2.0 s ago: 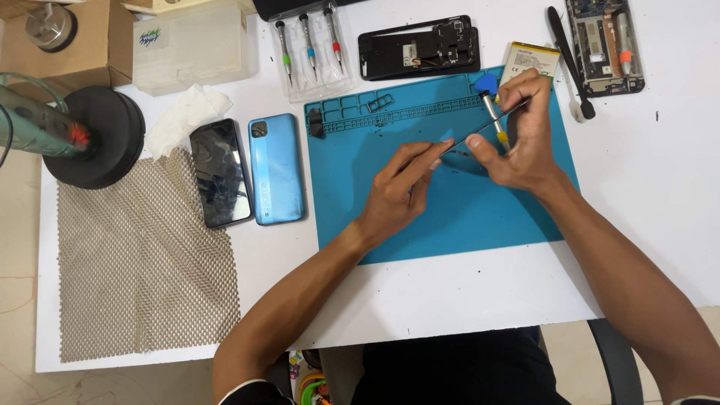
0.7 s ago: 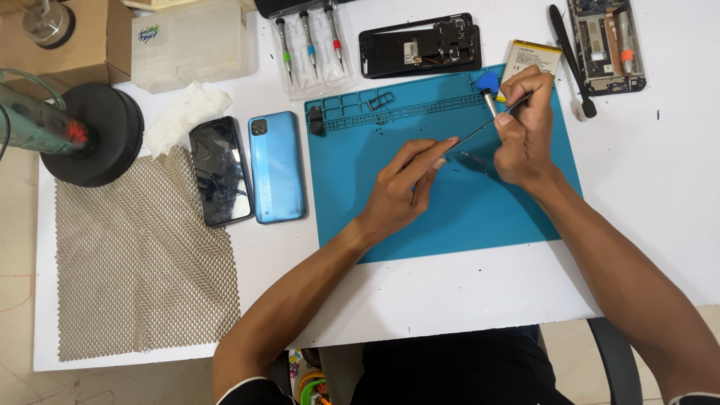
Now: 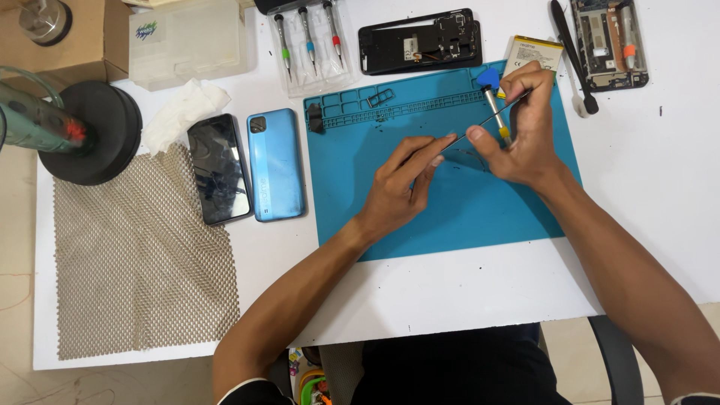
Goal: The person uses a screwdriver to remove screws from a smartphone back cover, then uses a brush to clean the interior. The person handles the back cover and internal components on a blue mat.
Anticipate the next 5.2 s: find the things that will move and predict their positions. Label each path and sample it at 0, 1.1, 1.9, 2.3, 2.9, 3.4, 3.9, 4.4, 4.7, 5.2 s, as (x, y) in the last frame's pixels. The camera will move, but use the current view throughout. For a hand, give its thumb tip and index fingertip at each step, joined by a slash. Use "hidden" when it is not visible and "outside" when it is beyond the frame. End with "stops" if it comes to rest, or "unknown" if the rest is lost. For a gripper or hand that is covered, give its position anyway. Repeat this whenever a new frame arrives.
phone display panel with orange flex cable: (485, 121) (417, 112) (420, 135) stops
silver screwdriver with yellow grip: (497, 115) (497, 115) (479, 90) (472, 83) (476, 82) (476, 82) (467, 82) (463, 80) (464, 78) (461, 91)
left hand: (441, 163)/(454, 138) (398, 116)/(384, 97) (440, 171)/(416, 112) (436, 172)/(409, 118) stops
right hand: (477, 127)/(512, 100) (492, 141)/(515, 135) (465, 101)/(468, 96) (460, 99)/(473, 91) (459, 96)/(477, 86) (461, 96)/(481, 84) (457, 102)/(474, 89) (455, 104)/(471, 91) (456, 93)/(475, 88) (453, 115)/(466, 105)

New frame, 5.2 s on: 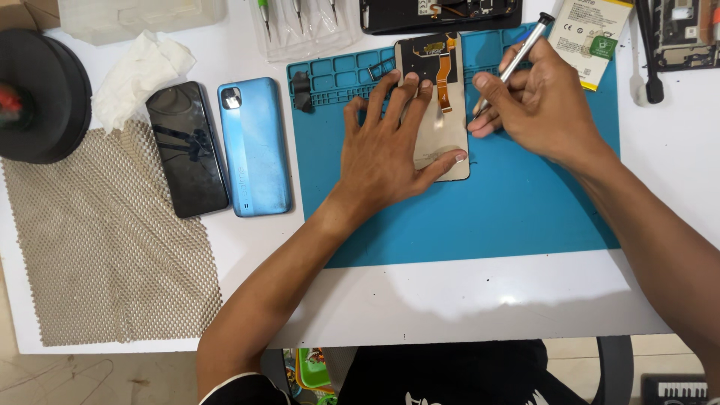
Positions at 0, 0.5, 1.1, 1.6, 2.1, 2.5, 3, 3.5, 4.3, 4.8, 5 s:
silver screwdriver with yellow grip: (510, 70) (520, 61) (521, 61) (509, 70) (507, 78) (503, 86) (505, 84) (505, 86) (504, 88) (492, 105) (499, 96)
right hand: (483, 80)/(502, 66) (514, 50)/(507, 57) (508, 57)/(522, 48) (495, 69)/(504, 69) (489, 76)/(503, 71) (489, 84)/(501, 79) (492, 80)/(501, 76) (489, 85)/(501, 80) (489, 86)/(499, 80) (476, 115)/(485, 106) (484, 97)/(493, 89)

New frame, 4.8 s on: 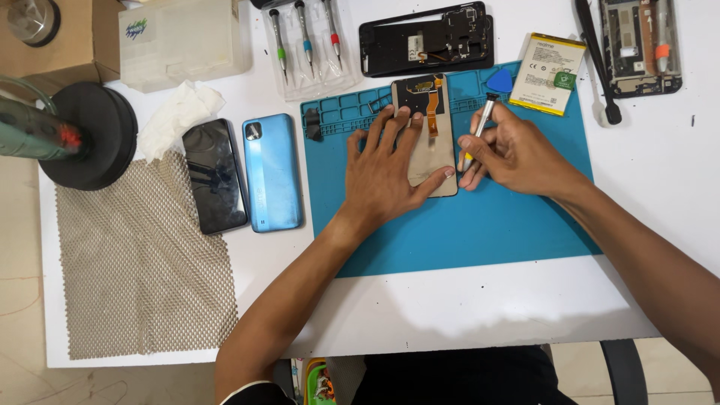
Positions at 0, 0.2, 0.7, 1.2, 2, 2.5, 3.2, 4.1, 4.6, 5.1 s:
silver screwdriver with yellow grip: (477, 135) (482, 126) (493, 116) (481, 132) (488, 118) (489, 115) (478, 133) (488, 128) (483, 137) (494, 123)
right hand: (464, 144)/(472, 136) (469, 128)/(477, 122) (481, 110)/(494, 104) (468, 134)/(478, 131) (478, 111)/(492, 102) (480, 106)/(492, 100) (466, 132)/(475, 129) (471, 119)/(477, 117) (467, 130)/(475, 125) (477, 109)/(487, 103)

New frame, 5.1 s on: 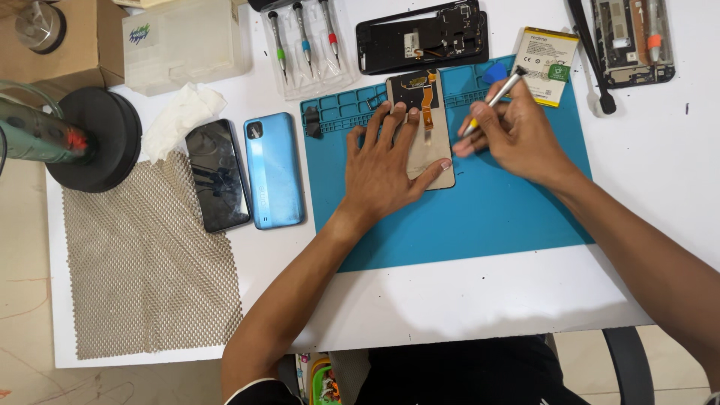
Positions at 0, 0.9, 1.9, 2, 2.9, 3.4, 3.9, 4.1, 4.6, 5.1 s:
phone display panel with orange flex cable: (422, 129) (423, 129) (424, 131) (424, 129) (428, 111) (422, 96) (403, 92) (399, 93) (405, 99) (405, 103)
silver screwdriver with yellow grip: (487, 109) (475, 128) (493, 127) stops
left hand: (443, 165)/(412, 113) (443, 166)/(413, 116) (445, 161)/(383, 114) (444, 158)/(381, 121) (424, 136)/(405, 109) (420, 138)/(397, 106) (399, 130)/(384, 99) (395, 130)/(384, 98) (400, 134)/(394, 96) (396, 133)/(395, 97)
right hand: (476, 106)/(486, 100) (462, 135)/(469, 129) (475, 128)/(502, 106) (477, 124)/(503, 96) (453, 141)/(461, 136) (470, 120)/(475, 120) (487, 97)/(499, 88) (452, 154)/(446, 144) (448, 175)/(452, 173) (462, 129)/(461, 120)

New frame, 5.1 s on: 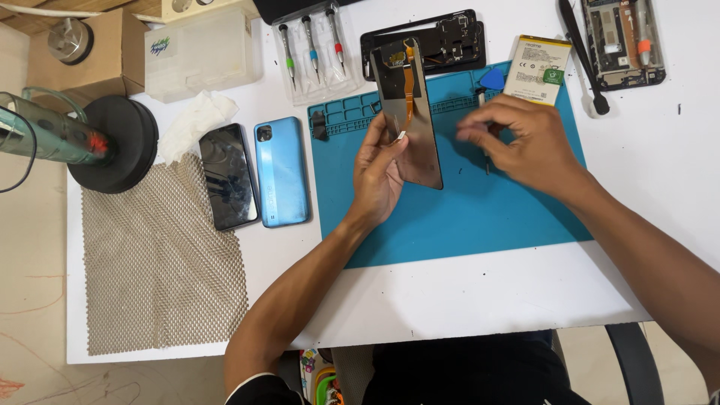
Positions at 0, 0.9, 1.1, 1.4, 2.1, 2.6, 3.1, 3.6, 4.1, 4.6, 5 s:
phone display panel with orange flex cable: (408, 114) (435, 138) (432, 154) (431, 171) (434, 174) (434, 176) (434, 177) (433, 177) (433, 177) (435, 179) (437, 186)
silver screwdriver with yellow grip: (485, 128) (496, 95) (513, 79) (511, 85) (504, 85) (501, 86) (501, 87) (497, 92) (494, 96) (506, 83) (499, 86)
left hand: (401, 141)/(399, 109) (440, 165)/(404, 129) (435, 174)/(400, 121) (444, 185)/(406, 162) (448, 189)/(430, 142) (449, 190)/(432, 145) (451, 191)/(432, 146) (450, 190)/(432, 146) (450, 191)/(432, 146) (452, 193)/(434, 144) (457, 200)/(430, 160)
right hand: (462, 136)/(461, 127) (492, 106)/(479, 95) (504, 84)/(500, 88) (497, 88)/(497, 89) (489, 88)/(497, 88) (482, 92)/(490, 91) (480, 94)/(487, 94) (477, 101)/(481, 103) (472, 109)/(479, 109) (489, 84)/(491, 89) (479, 90)/(488, 93)

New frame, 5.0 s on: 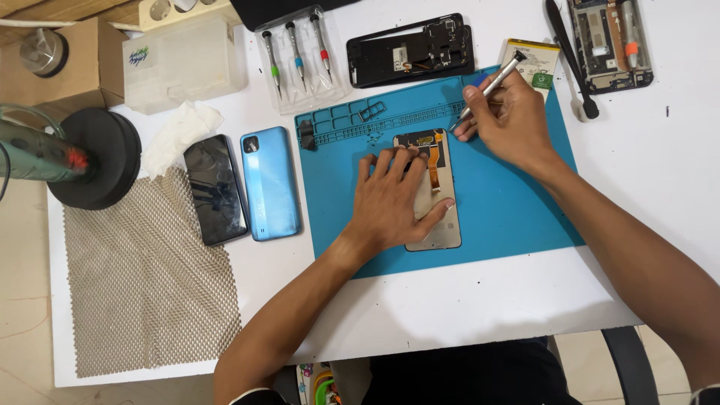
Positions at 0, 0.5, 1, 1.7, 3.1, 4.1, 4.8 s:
right hand: (467, 91)/(476, 93) (463, 93)/(473, 95) (459, 104)/(470, 104) (460, 93)/(469, 95) (461, 97)/(460, 97) (459, 102)/(461, 106) (460, 97)/(457, 97)

